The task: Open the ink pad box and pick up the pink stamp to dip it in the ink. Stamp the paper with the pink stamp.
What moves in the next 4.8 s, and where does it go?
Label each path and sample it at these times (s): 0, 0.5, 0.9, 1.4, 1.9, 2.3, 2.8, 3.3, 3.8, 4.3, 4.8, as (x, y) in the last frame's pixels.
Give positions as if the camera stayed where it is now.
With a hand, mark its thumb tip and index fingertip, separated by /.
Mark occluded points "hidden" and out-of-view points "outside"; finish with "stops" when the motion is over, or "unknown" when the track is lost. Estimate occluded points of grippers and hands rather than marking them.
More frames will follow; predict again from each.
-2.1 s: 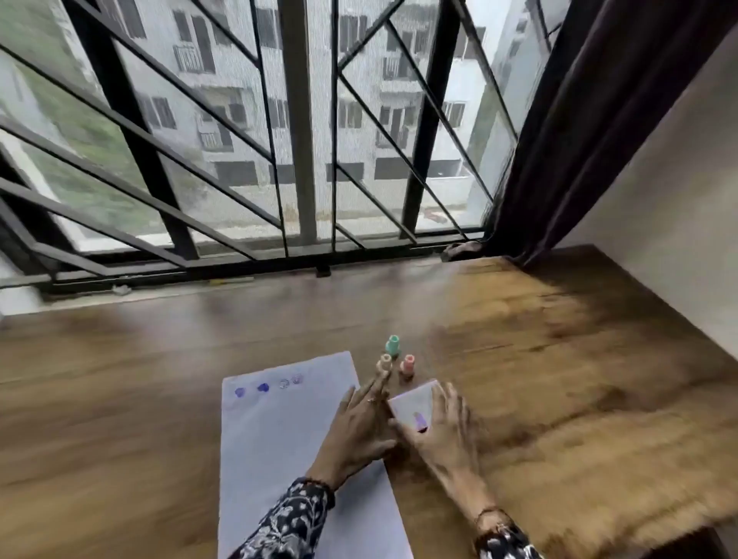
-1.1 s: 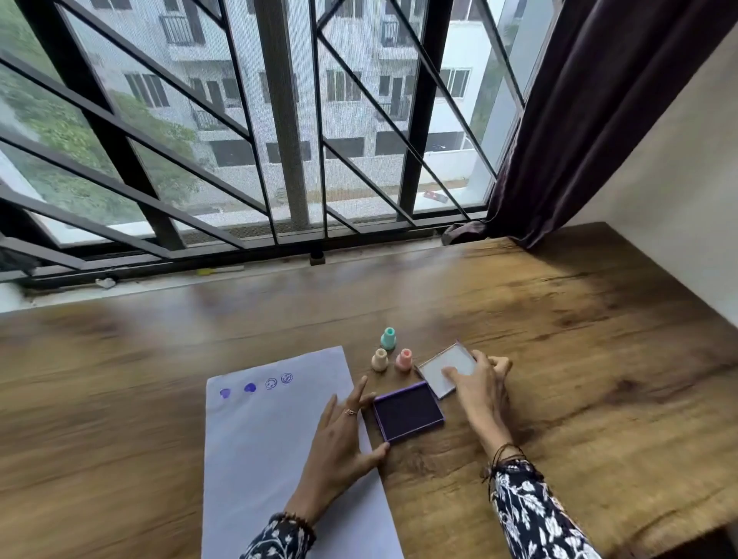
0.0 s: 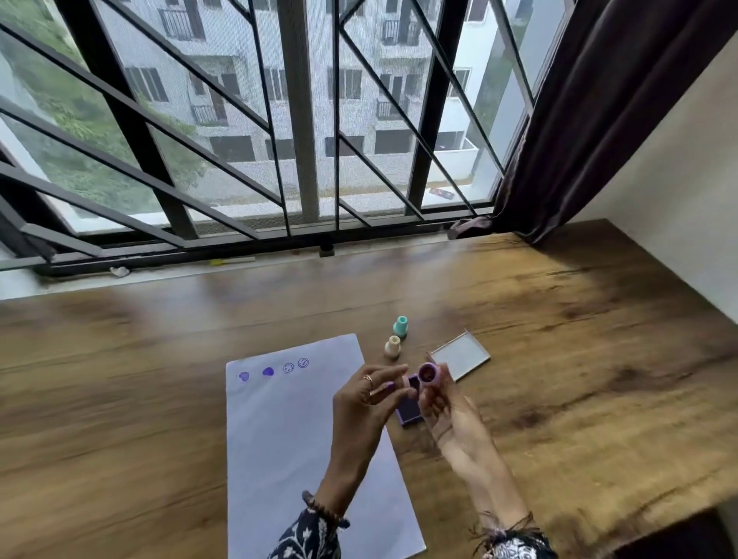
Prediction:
pink stamp: (429, 373) (428, 385) (427, 389) (431, 357) (416, 392) (411, 368) (323, 345) (321, 353) (348, 344) (424, 376) (432, 355)
pink stamp cap with yellow sticker: (405, 379) (371, 380) (379, 368) (370, 377) stops
left hand: (412, 392)/(407, 367) (381, 376)/(377, 363) (389, 367)/(383, 360) (408, 423)/(387, 376) (408, 421)/(387, 374) (325, 414)/(319, 387) (303, 431)/(291, 408) (290, 413)/(294, 410) (302, 431)/(291, 403) (355, 422)/(339, 389) (409, 413)/(387, 372)
right hand: (440, 371)/(419, 369) (437, 388)/(435, 382) (432, 393)/(430, 386) (425, 350)/(432, 357) (406, 384)/(412, 383) (415, 365)/(406, 366) (318, 343)/(319, 350) (314, 350)/(319, 352) (351, 335)/(351, 340) (427, 369)/(421, 370) (429, 359)/(430, 361)

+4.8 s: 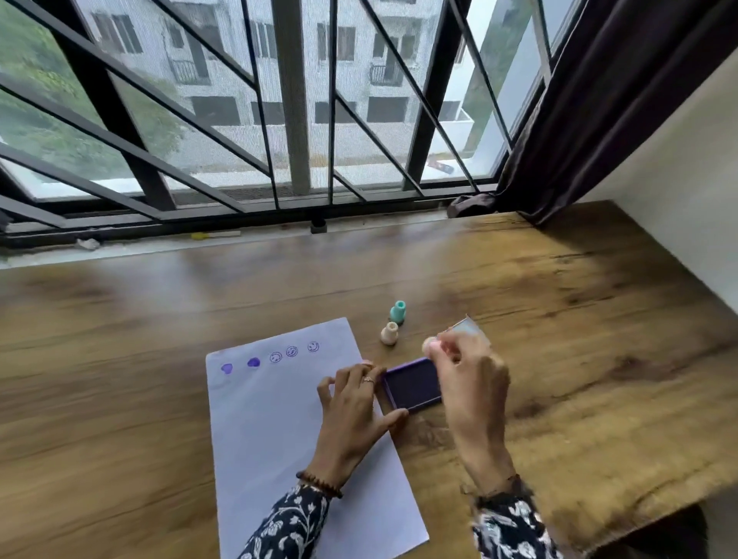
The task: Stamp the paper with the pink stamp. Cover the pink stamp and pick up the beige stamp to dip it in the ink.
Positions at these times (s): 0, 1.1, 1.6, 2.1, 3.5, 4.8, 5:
pink stamp: (434, 346) (331, 291) (338, 328) (397, 342) (405, 371) (422, 359) (417, 358)
pink stamp cap with yellow sticker: (366, 367) (366, 367) (366, 367) (356, 383) (376, 365) (406, 357) (408, 359)
left hand: (406, 404)/(383, 361) (319, 398)/(304, 373) (324, 404)/(305, 372) (352, 387)/(340, 353) (372, 364)/(366, 355) (405, 359)/(411, 348) (411, 366)/(412, 346)
right hand: (431, 351)/(431, 352) (327, 291)/(329, 293) (329, 330)/(331, 326) (404, 337)/(396, 338) (413, 373)/(405, 364) (418, 356)/(416, 348) (418, 346)/(416, 347)

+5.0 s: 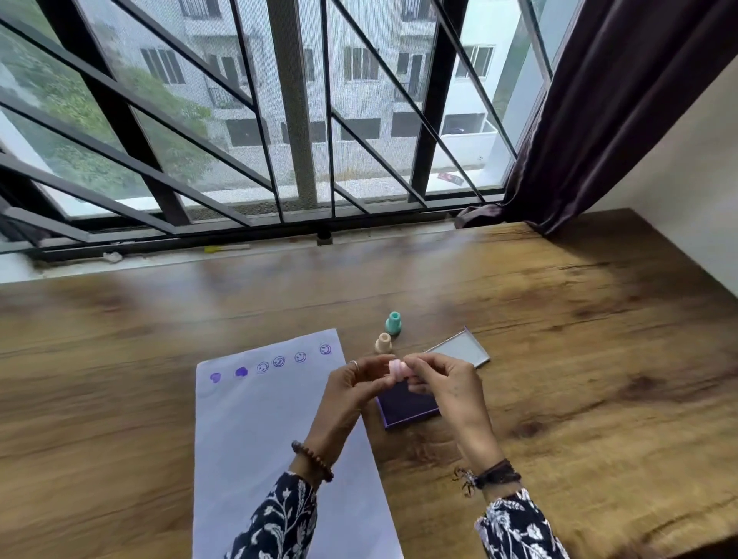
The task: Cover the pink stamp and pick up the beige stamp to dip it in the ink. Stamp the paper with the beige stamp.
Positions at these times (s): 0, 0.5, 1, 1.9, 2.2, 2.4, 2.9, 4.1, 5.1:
pink stamp: (402, 369) (408, 344) stops
pink stamp cap with yellow sticker: (393, 370) hidden hidden (406, 354) stops
beige stamp: (384, 342) (385, 346) (392, 349) (420, 352) (421, 340) (414, 387) (411, 387) (330, 361) (343, 388)
beige stamp cap: (383, 349) (384, 353) (384, 350) (373, 398) (375, 403) (376, 404) (341, 418) (299, 418) (332, 389)
left hand: (396, 377)/(399, 357) (386, 353)/(379, 339) (394, 360)/(387, 343) (376, 409)/(376, 383) (376, 411)/(377, 386) (378, 415)/(377, 386) (348, 428)/(344, 400) (297, 426)/(294, 401) (330, 395)/(340, 392)
right hand: (404, 357)/(401, 358) (402, 337)/(406, 332) (398, 338)/(391, 339) (421, 339)/(420, 342) (421, 337)/(424, 341) (402, 396)/(406, 392) (404, 388)/(409, 381) (324, 362)/(328, 356) (341, 397)/(344, 375)

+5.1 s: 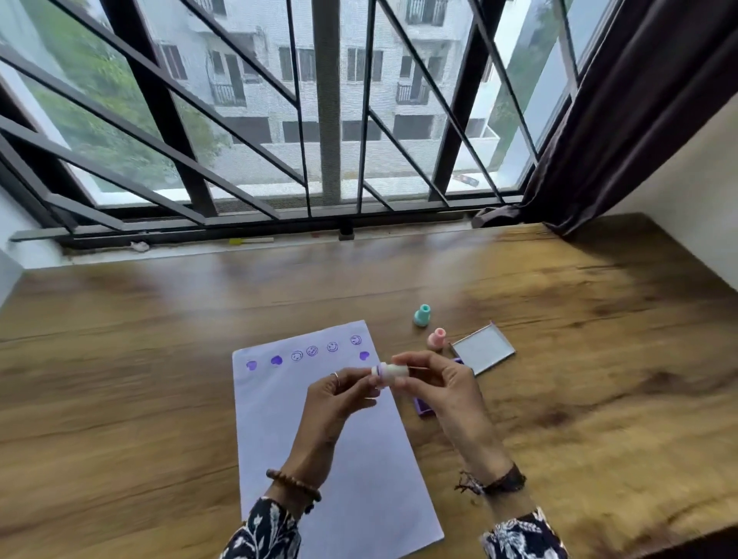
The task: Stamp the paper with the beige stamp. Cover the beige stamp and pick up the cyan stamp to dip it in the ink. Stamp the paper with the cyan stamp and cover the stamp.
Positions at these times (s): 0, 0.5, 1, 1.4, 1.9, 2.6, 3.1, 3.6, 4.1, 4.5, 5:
beige stamp: (392, 371) (406, 368) (413, 341) (414, 332) stops
beige stamp cap: (376, 373) (392, 368) (405, 349) (413, 338) stops
cyan stamp: (422, 315) (422, 315) (422, 315) (423, 313) (444, 317) (453, 357) (459, 367) (447, 389) (387, 371) (344, 323) (351, 351)
cyan stamp cap with yellow sticker: (421, 322) (421, 322) (421, 322) (420, 319) (433, 315) (398, 365) (406, 401) (406, 400) (333, 389) (321, 395) (319, 395)
left hand: (380, 377)/(385, 376) (396, 374)/(395, 372) (406, 345)/(402, 342) (417, 336)/(405, 329) (443, 324)/(435, 301) (410, 375)/(407, 353) (409, 405)/(412, 380) (410, 408)/(414, 378) (338, 405)/(334, 377) (322, 407)/(319, 379) (321, 404)/(318, 377)
right hand: (390, 379)/(391, 359) (405, 377)/(403, 355) (411, 335)/(413, 331) (424, 307)/(426, 292) (455, 317)/(439, 305) (462, 353)/(440, 351) (457, 368)/(456, 356) (448, 382)/(439, 369) (379, 370)/(376, 365) (335, 323)/(338, 320) (340, 354)/(340, 345)

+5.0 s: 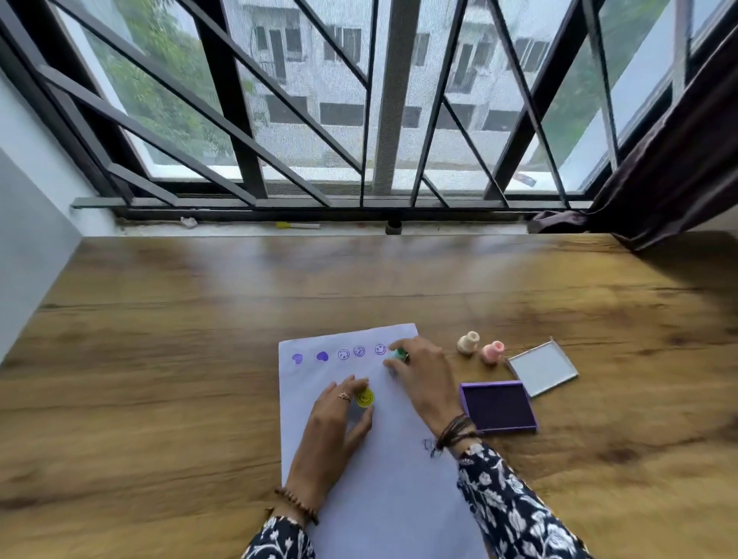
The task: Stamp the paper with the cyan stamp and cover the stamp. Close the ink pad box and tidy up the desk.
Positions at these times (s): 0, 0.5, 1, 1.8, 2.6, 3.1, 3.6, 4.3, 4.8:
white ink pad lid: (542, 368) (542, 368) (542, 368) (542, 368) (536, 367) (539, 372) (498, 400) (481, 409) (490, 406)
purple ink pad: (498, 407) (498, 407) (498, 407) (498, 407) (498, 407) (510, 400) (486, 388) stops
cyan stamp: (399, 354) (426, 369) (453, 371) (444, 331) (443, 323) stops
cyan stamp cap with yellow sticker: (364, 398) (379, 382) (442, 371) hidden (441, 330) stops
left hand: (368, 408)/(366, 380) (391, 386)/(383, 374) (438, 374)/(446, 373) (450, 338)/(439, 324) (489, 449)/(471, 375) (481, 434)/(467, 361) (467, 430)/(454, 362) stops
right hand: (389, 357)/(390, 347) (436, 369)/(427, 357) (457, 385)/(462, 359) (442, 329)/(447, 314) (517, 375)/(562, 342) (570, 362)/(575, 339) (469, 421)/(473, 391) (460, 425)/(487, 390) (471, 424)/(499, 386)

